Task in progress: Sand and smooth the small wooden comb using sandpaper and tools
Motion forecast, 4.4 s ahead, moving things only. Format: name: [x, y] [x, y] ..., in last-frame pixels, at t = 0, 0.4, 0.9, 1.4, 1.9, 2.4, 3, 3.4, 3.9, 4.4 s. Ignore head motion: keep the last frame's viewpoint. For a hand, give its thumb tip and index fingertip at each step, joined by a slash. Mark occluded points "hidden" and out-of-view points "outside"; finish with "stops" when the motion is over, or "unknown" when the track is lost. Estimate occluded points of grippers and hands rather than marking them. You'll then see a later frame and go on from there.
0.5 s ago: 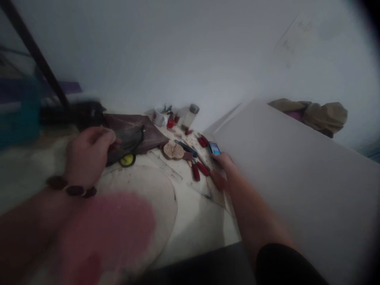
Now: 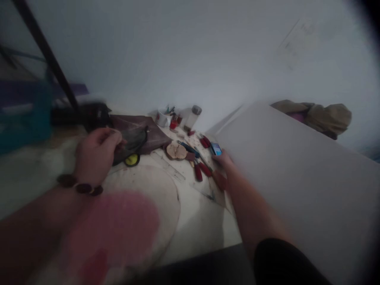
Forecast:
smartphone with lit screen: [217, 150] [217, 149] [203, 158] [155, 188] [153, 196] stops
left hand: [119, 136]/[122, 137] [119, 136]/[122, 137] [118, 137]/[120, 138] [121, 139]/[124, 140] [127, 141]/[129, 144] [132, 143]/[133, 145] stops
right hand: [213, 156]/[221, 152] [213, 156]/[220, 151] [200, 170]/[208, 153] [153, 207]/[166, 175] [148, 212]/[166, 178] [157, 202]/[161, 169] [166, 196]/[160, 192] [157, 210]/[151, 204] [161, 216]/[154, 213] [157, 223]/[149, 218]

